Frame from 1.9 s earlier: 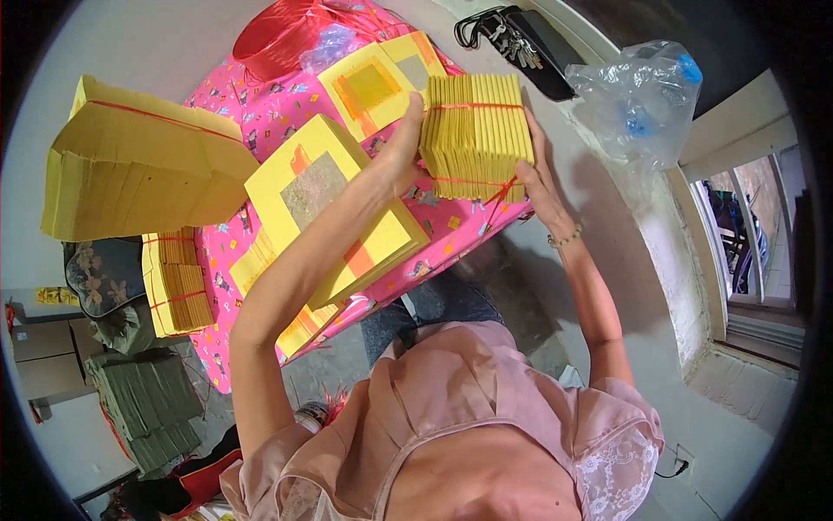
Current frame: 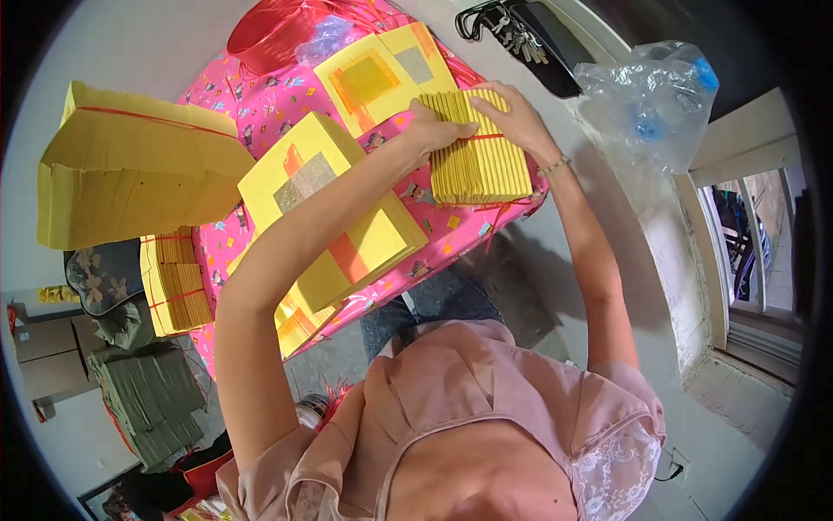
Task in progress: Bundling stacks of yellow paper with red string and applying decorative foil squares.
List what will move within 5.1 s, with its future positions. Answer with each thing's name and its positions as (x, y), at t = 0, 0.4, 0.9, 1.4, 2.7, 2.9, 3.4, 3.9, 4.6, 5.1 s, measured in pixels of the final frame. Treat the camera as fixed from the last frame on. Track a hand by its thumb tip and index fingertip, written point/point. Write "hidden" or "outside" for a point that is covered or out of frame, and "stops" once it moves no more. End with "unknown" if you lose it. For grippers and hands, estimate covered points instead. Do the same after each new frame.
yellow paper bundle tied with red string: (476, 148) (481, 150) (478, 154) (484, 154) (343, 149) (254, 225) (215, 329) (216, 283) (202, 255) (200, 241)
left hand: (477, 122)/(438, 105) (481, 127)/(448, 109) (441, 103)/(434, 112) (455, 108)/(458, 120) (281, 285)/(252, 170) (220, 314)/(216, 236) (226, 388)/(223, 348) (224, 322)/(223, 306) (206, 272)/(215, 269) (208, 261)/(217, 260)
right hand: (474, 102)/(481, 89) (479, 101)/(489, 91) (456, 108)/(462, 89) (468, 108)/(471, 83) (416, 200)/(433, 134) (337, 236)/(277, 257) (246, 360)/(220, 378) (304, 293)/(260, 295) (370, 265)/(329, 254) (381, 259)/(350, 246)

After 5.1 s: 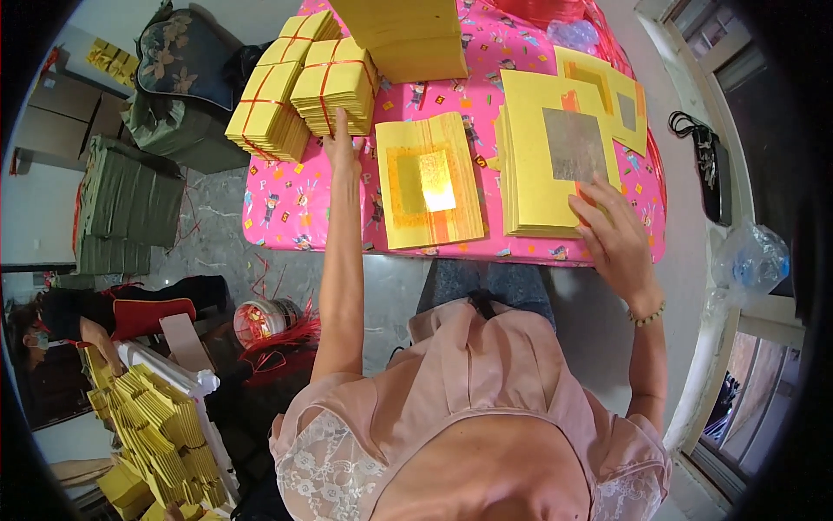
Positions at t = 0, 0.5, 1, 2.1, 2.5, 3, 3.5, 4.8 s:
yellow paper sheets with silver foil: (562, 148) (562, 148) (562, 148) (561, 141) (570, 135) (552, 108) (552, 113) (549, 104)
left hand: (340, 107)/(334, 115) (323, 119)/(321, 127) (554, 230)/(559, 209) (554, 204)/(548, 197) (565, 178)/(581, 153) (563, 174)/(571, 115) (563, 171)/(568, 116) (559, 170)/(560, 120)
right hand: (586, 225)/(579, 198) (590, 236)/(593, 189) (593, 223)/(591, 198) (596, 210)/(596, 199) (604, 154)/(608, 142) (573, 84)/(576, 78) (546, 84)/(543, 82) (574, 181)/(571, 135)

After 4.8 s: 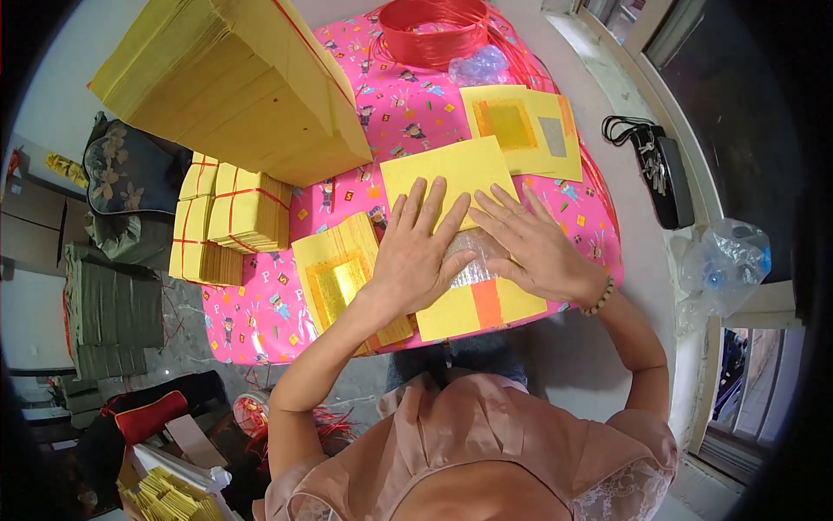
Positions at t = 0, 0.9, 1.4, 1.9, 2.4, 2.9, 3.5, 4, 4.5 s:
yellow paper sheets with silver foil: (449, 180) (449, 177) (466, 199) (500, 247) (536, 247) (582, 252) (599, 236) (553, 226) (558, 245)
left hand: (472, 253)/(464, 195) (457, 218)/(455, 174) (433, 237)/(459, 196) (466, 231)/(472, 167) (496, 210)/(482, 206) (550, 208)/(535, 193) (592, 189)/(571, 175) (484, 248)/(479, 218) (464, 331)/(455, 299)
right hand: (489, 262)/(479, 210) (489, 215)/(487, 193) (512, 198)/(494, 195) (531, 262)/(529, 225) (557, 241)/(548, 207) (596, 224)/(588, 198) (643, 199)/(632, 188) (585, 221)/(587, 222) (573, 238)/(580, 227)

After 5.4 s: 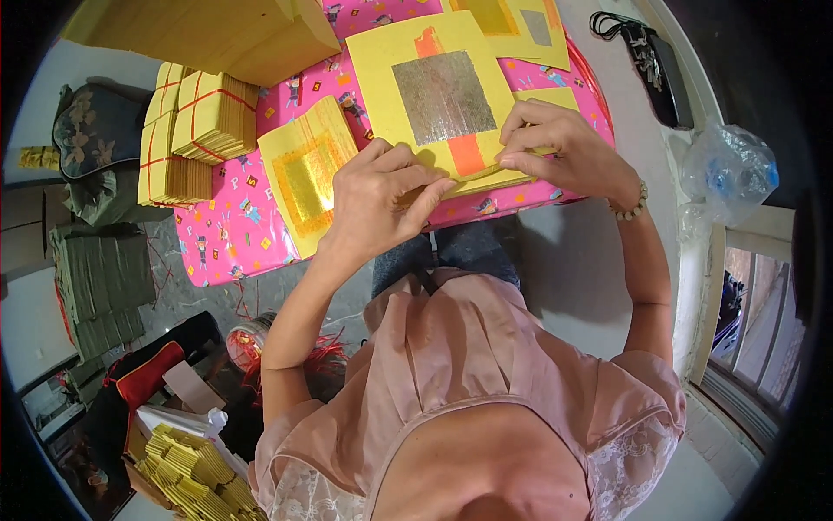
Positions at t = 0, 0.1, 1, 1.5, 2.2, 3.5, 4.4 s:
yellow paper sheets with silver foil: (440, 104) (439, 102) (423, 66) (412, 21) (401, 20) (414, 1) (445, 28)
left hand: (443, 186)/(437, 176) (445, 186)/(437, 178) (431, 150)/(434, 118) (459, 124)/(444, 53) (458, 125)/(440, 58) (450, 128)/(440, 67) (428, 87)/(426, 47)
right hand: (511, 162)/(513, 154) (512, 163)/(512, 156) (500, 109)/(497, 88) (446, 17)/(445, 7) (410, 35)/(411, 29) (473, 136)/(455, 77) (459, 84)/(450, 60)

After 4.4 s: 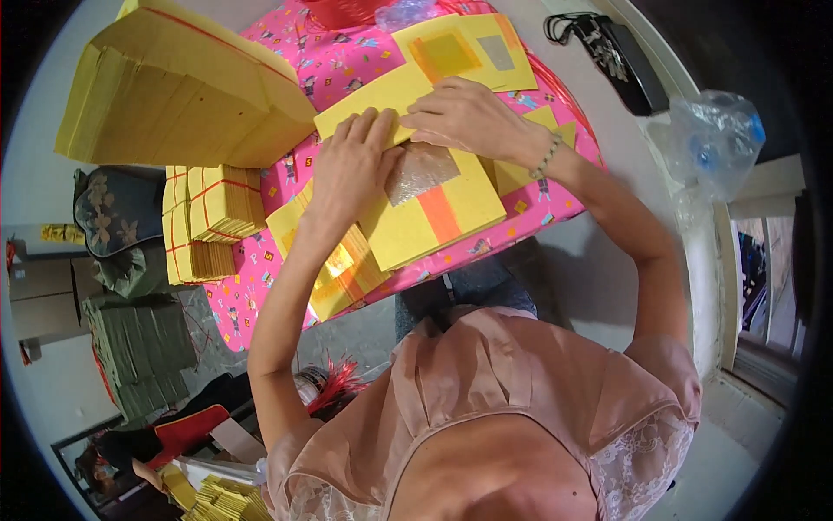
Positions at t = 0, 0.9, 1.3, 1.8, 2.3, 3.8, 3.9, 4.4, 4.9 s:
yellow paper sheets with silver foil: (521, 159) hidden hidden (498, 153) (503, 150) hidden hidden hidden hidden
yellow paper sheets with silver foil: (380, 109) (518, 121) (505, 145) (502, 148) (506, 145) (521, 146) (524, 145) (519, 140) (519, 140)
yellow paper sheets with silver foil: (423, 185) (423, 185) (423, 185) (423, 185) (423, 185) (423, 185) (423, 185) (423, 185) (402, 170)
left hand: (398, 151)/(387, 113) (528, 152)/(528, 137) (524, 191)/(512, 168) (547, 238)/(530, 189) (541, 227)/(516, 183) (533, 226)/(526, 177) (540, 228)/(530, 179) (464, 259)/(458, 239) (433, 244)/(430, 231)
right hand: (425, 141)/(412, 120) (562, 120)/(524, 137) (540, 139)/(527, 140) (537, 141)/(526, 141) (542, 137)/(548, 138) (553, 139)/(564, 126) (559, 133)/(569, 119) (487, 222)/(478, 194) (479, 217)/(484, 206)

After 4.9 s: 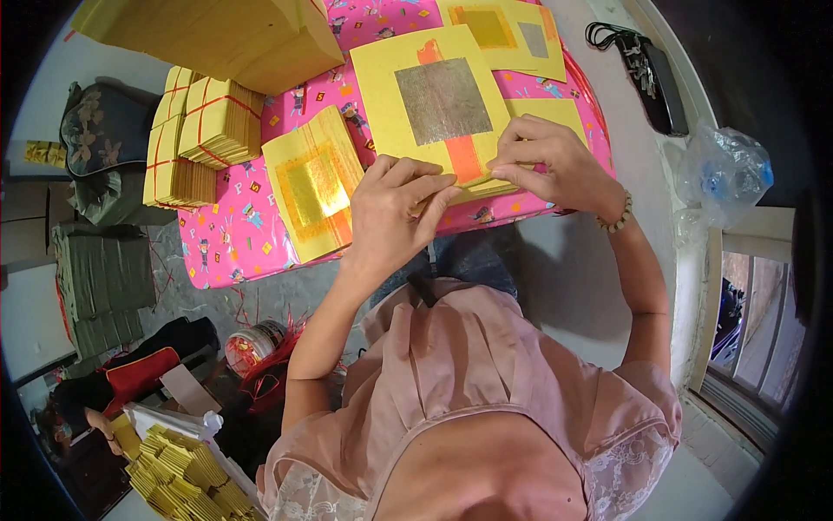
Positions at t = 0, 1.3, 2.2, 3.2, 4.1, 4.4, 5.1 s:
yellow paper sheets with silver foil: (437, 107) (428, 66) (429, 70) (417, 64) (415, 61) (415, 61) (538, 83)
left hand: (448, 192)/(448, 178) (469, 143)/(459, 74) (457, 123)/(441, 63) (454, 130)/(439, 71) (448, 124)/(434, 65) (436, 102)/(430, 60) (515, 126)/(540, 81)
right hand: (501, 175)/(507, 166) (456, 35)/(460, 28) (411, 46)/(415, 40) (465, 128)/(454, 74) (467, 120)/(448, 81) (466, 92)/(457, 69) (585, 100)/(573, 89)

